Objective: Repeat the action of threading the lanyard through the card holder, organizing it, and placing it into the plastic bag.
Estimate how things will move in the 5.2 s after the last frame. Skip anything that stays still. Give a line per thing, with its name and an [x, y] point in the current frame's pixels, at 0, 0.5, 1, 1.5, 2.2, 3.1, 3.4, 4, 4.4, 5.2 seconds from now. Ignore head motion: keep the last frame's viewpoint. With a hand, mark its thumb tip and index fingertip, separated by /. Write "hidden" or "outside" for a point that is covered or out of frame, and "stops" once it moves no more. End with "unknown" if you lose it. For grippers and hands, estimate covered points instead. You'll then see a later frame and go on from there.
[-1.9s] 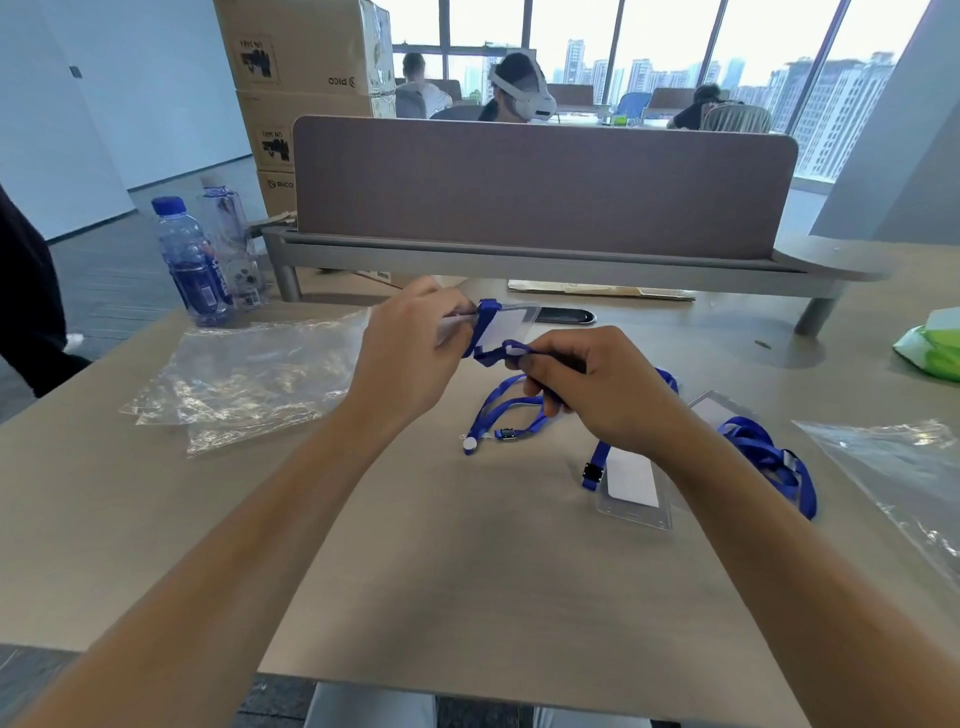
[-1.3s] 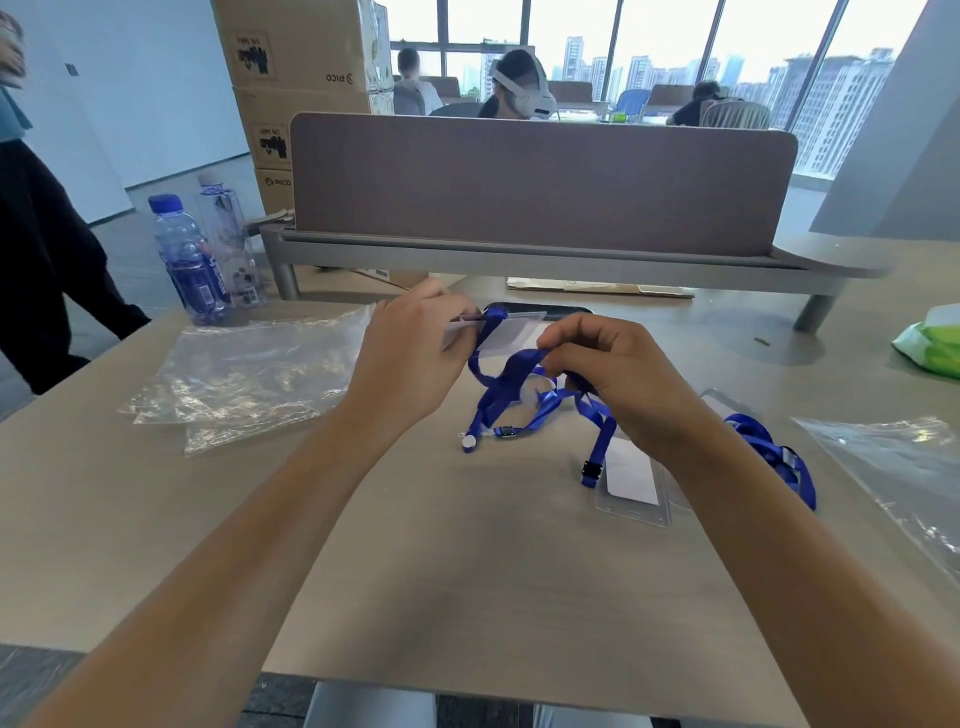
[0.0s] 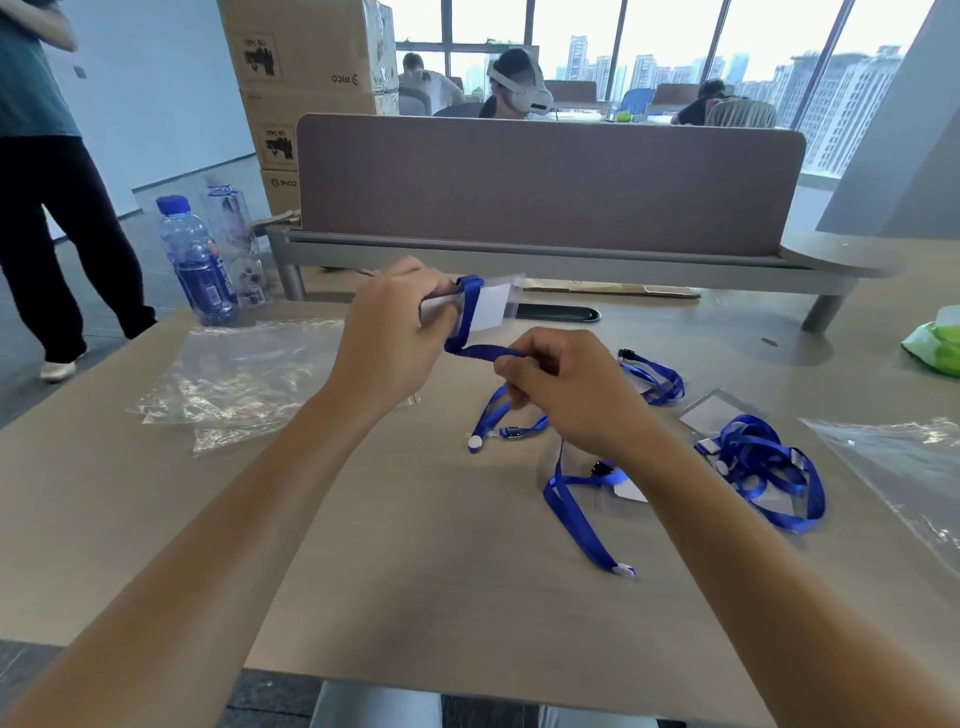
clear card holder with blue lanyard: [477, 308] [502, 372] [468, 399] [378, 413] [424, 356] [408, 368] [406, 387] [427, 456] [427, 450] [459, 433]
clear zip bag with red seal: [267, 375] [267, 375] [267, 375] [267, 375] [267, 375] [279, 373] [291, 410] [319, 451] [369, 457] [444, 405]
left hand: [451, 302]/[448, 294] [479, 351]/[485, 366] [447, 378]/[450, 374] [367, 408]/[368, 403] [389, 333]/[358, 338] [359, 355]/[368, 360] [386, 384]/[392, 393] [422, 404]/[428, 407] [429, 370]/[437, 380] [394, 261]/[403, 266]
right hand: [502, 359]/[500, 372] [511, 328]/[515, 332] [476, 349]/[464, 349] [377, 410]/[378, 394] [431, 341]/[439, 334] [417, 334]/[421, 347] [413, 359]/[419, 378] [439, 461]/[443, 466] [483, 460]/[476, 473] [573, 316]/[578, 296]

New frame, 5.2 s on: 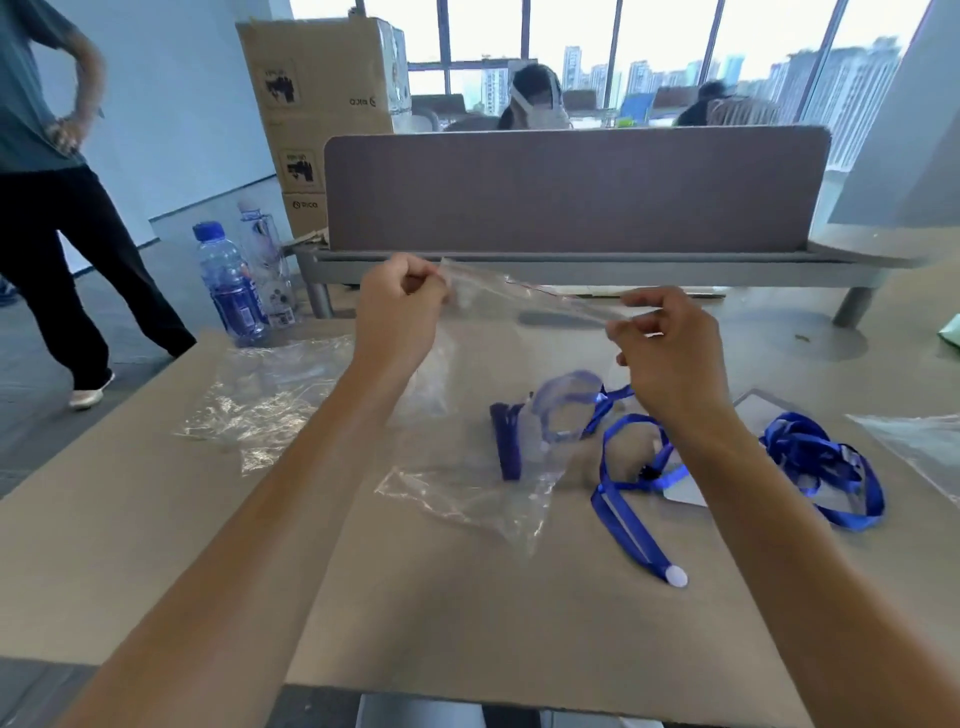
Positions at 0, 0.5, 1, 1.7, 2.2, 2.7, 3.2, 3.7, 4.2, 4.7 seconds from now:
clear card holder with blue lanyard: [510, 440] [614, 439] [614, 463] [594, 470] [588, 464] [570, 458] [581, 443] [598, 434] [696, 450] outside
clear zip bag with red seal: [495, 413] [596, 339] [590, 376] [582, 385] [574, 381] [563, 382] [569, 366] [586, 361] [676, 358] outside
left hand: [439, 273]/[448, 277] [556, 190]/[565, 202] [580, 243]/[588, 249] [562, 267]/[571, 273] [552, 265]/[553, 272] [555, 274]/[556, 280] [540, 245]/[544, 250] [532, 238]/[541, 237] [596, 206]/[601, 203] outside
right hand: [618, 318]/[622, 298] [696, 174]/[692, 168] [605, 250]/[608, 253] [587, 282]/[592, 288] [597, 283]/[601, 290] [603, 288]/[608, 297] [679, 293]/[679, 301] [718, 287]/[718, 295] [827, 265]/[830, 290] outside

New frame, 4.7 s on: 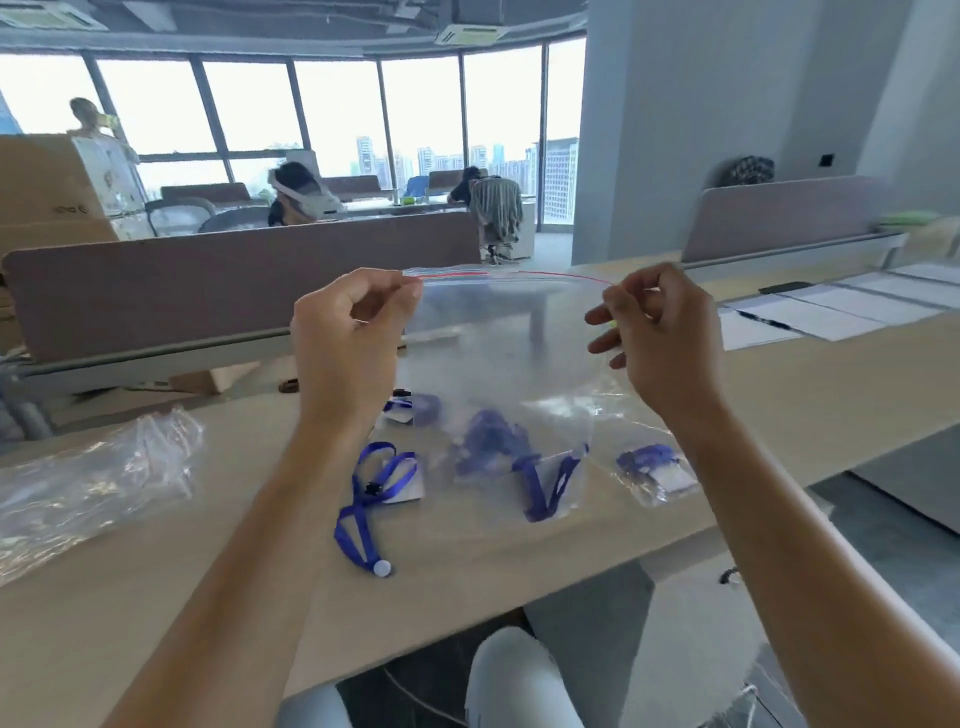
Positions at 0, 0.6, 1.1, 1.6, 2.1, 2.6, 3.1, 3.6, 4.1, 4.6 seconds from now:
clear card holder with blue lanyard: [549, 483] [703, 449] [668, 463] [668, 463] [668, 463] [668, 463] [668, 463] [668, 463] hidden hidden
clear zip bag with red seal: [498, 398] [645, 407] [605, 431] stops
clear card holder with white card: [401, 480] [401, 480] [401, 480] [401, 480] [401, 480] [396, 486] [388, 457] [401, 445] [320, 457] [315, 468]
blue lanyard with white snap: [367, 500] [367, 500] [367, 500] [367, 500] [359, 506] [354, 507] [343, 501] [325, 520] [325, 520] [323, 508]
left hand: [410, 282]/[416, 285] [551, 338]/[553, 343] [537, 386]/[531, 372] [399, 441]/[397, 428] [365, 510]/[356, 485] [345, 509]/[357, 486] [355, 497]/[357, 461] [376, 440]/[377, 420] [286, 457]/[291, 454] [283, 469]/[290, 461]
right hand: [617, 288]/[622, 299] [675, 315]/[669, 317] [605, 388]/[619, 369] [468, 433]/[465, 422] [402, 475]/[382, 445] [376, 516]/[386, 478] [397, 454]/[397, 450] [439, 418]/[433, 417] [374, 521]/[354, 511] [363, 533]/[360, 532]

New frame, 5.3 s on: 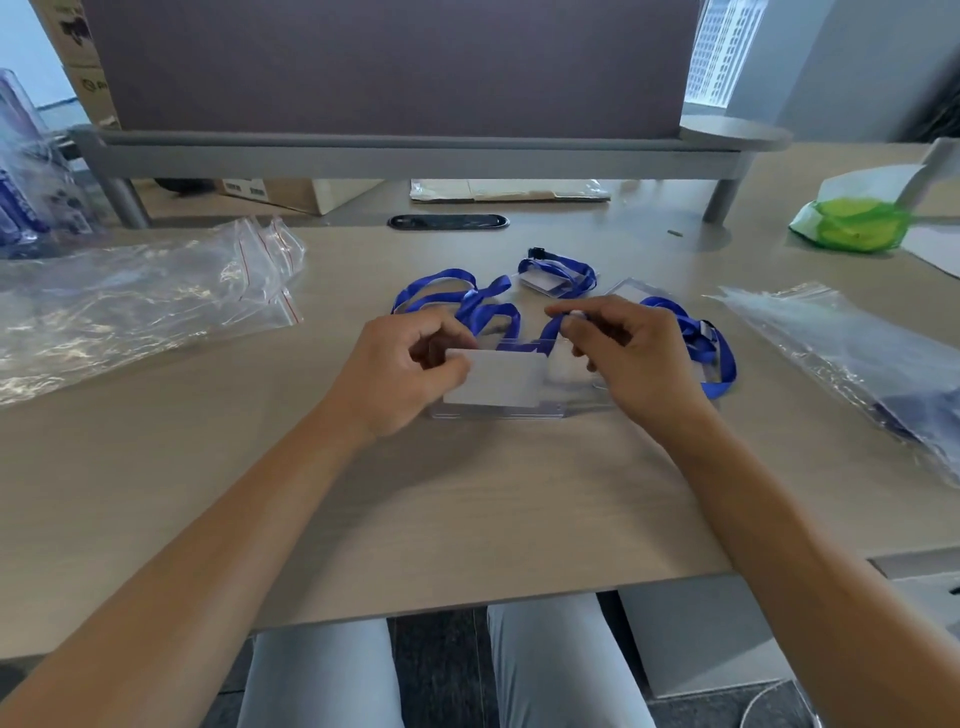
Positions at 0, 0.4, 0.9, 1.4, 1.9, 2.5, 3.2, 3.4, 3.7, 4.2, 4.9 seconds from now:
clear card holder with white card: [497, 380] [503, 376] [514, 374] [520, 371] [521, 369] [472, 286] [438, 261] [448, 298] [486, 343] [428, 275] [415, 306]
blue lanyard with white snap: [528, 338] [513, 333] [510, 339] [512, 348] [513, 348] [487, 318] [482, 282] [494, 251] [476, 310] [433, 295] [400, 321]
left hand: [464, 359]/[473, 350] [476, 355]/[482, 341] [485, 356]/[492, 330] [510, 367]/[517, 348] [509, 370]/[519, 345] [459, 260]/[465, 258] [423, 240]/[426, 243] [434, 290]/[448, 285] [455, 322]/[473, 307] [374, 258]/[388, 256] [379, 293]/[375, 300]
right hand: [571, 315]/[553, 302] [525, 347]/[514, 311] [523, 353]/[525, 338] [524, 357]/[525, 344] [524, 355]/[525, 340] [504, 357]/[500, 293] [462, 263]/[469, 308] [494, 227]/[498, 263] [479, 233]/[493, 256] [486, 335]/[472, 363] [466, 355]/[464, 371]

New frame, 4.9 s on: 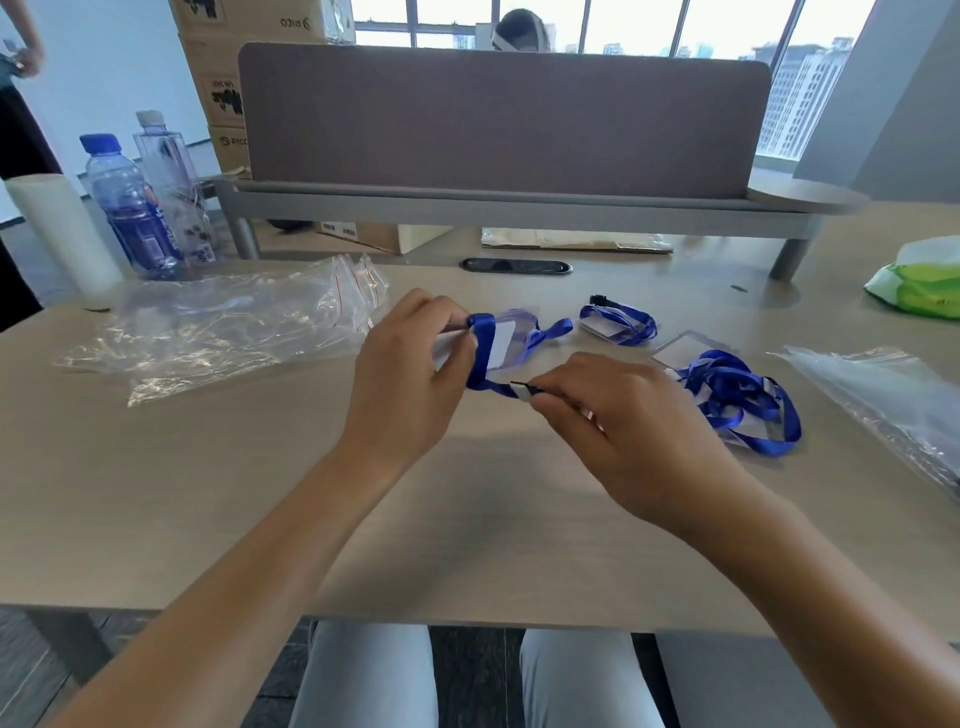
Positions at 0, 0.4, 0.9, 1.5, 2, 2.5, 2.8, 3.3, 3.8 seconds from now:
clear card holder with white card: [487, 344] [522, 401] [521, 414] [475, 397] [410, 317] [406, 301] [401, 300] [413, 273] [417, 279]
blue lanyard with white snap: [483, 357] [518, 395] [514, 410] [472, 394] [416, 326] [401, 295] [395, 297] [406, 277] [417, 275]
clear zip bag with red seal: [240, 326] [240, 326] [240, 326] [240, 326] [240, 326] [239, 338] [238, 341] [252, 331] [268, 324]
left hand: [464, 332]/[460, 337] [504, 384]/[508, 384] [500, 397]/[522, 383] [462, 385]/[455, 375] [356, 328]/[333, 290] [354, 277]/[323, 290] [331, 288]/[325, 301] [369, 271]/[373, 279] [401, 281]/[406, 285]
right hand: [541, 392]/[535, 406] [538, 343]/[536, 340] [530, 361]/[523, 350] [479, 386]/[467, 367] [420, 304]/[422, 298] [410, 266]/[414, 264] [405, 274]/[407, 268] [428, 249]/[426, 254] [425, 261]/[425, 266]

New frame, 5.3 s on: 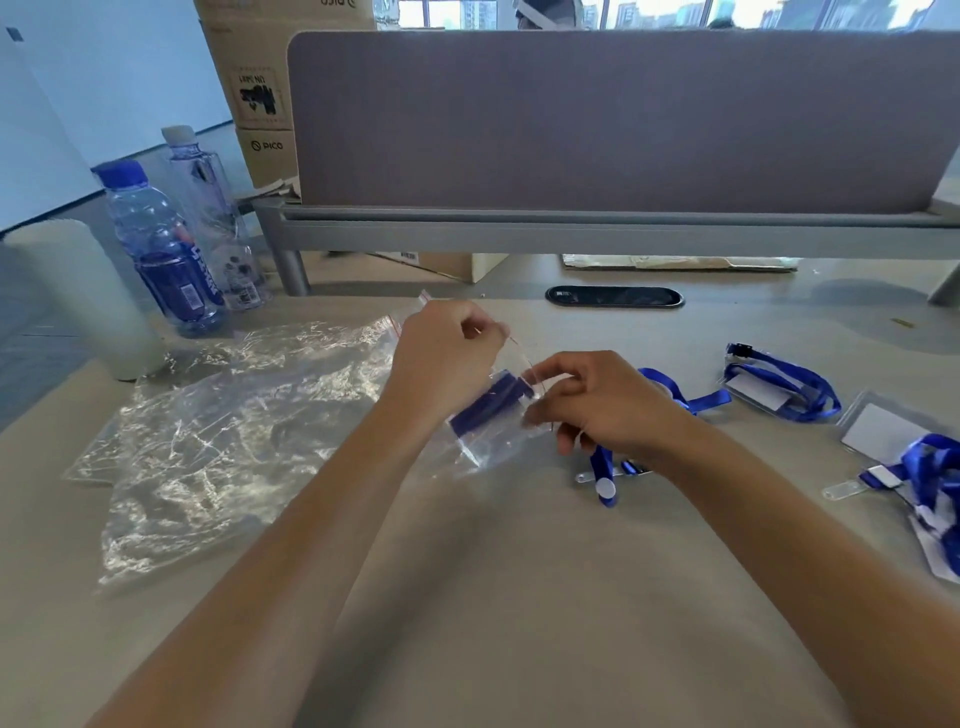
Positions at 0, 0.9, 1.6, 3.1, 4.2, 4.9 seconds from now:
clear card holder with white card: [492, 413] [755, 491] outside outside outside [919, 600]
blue lanyard with white snap: [489, 405] [755, 491] outside outside outside [919, 600]
clear zip bag with red seal: [338, 443] [669, 536] outside outside [958, 422] [912, 421]
left hand: [501, 323]/[500, 332] [661, 327]/[670, 338] outside outside [925, 94]/[926, 119] [844, 104]/[817, 126]
right hand: [535, 414]/[526, 385] [859, 437]/[843, 423] outside outside outside outside

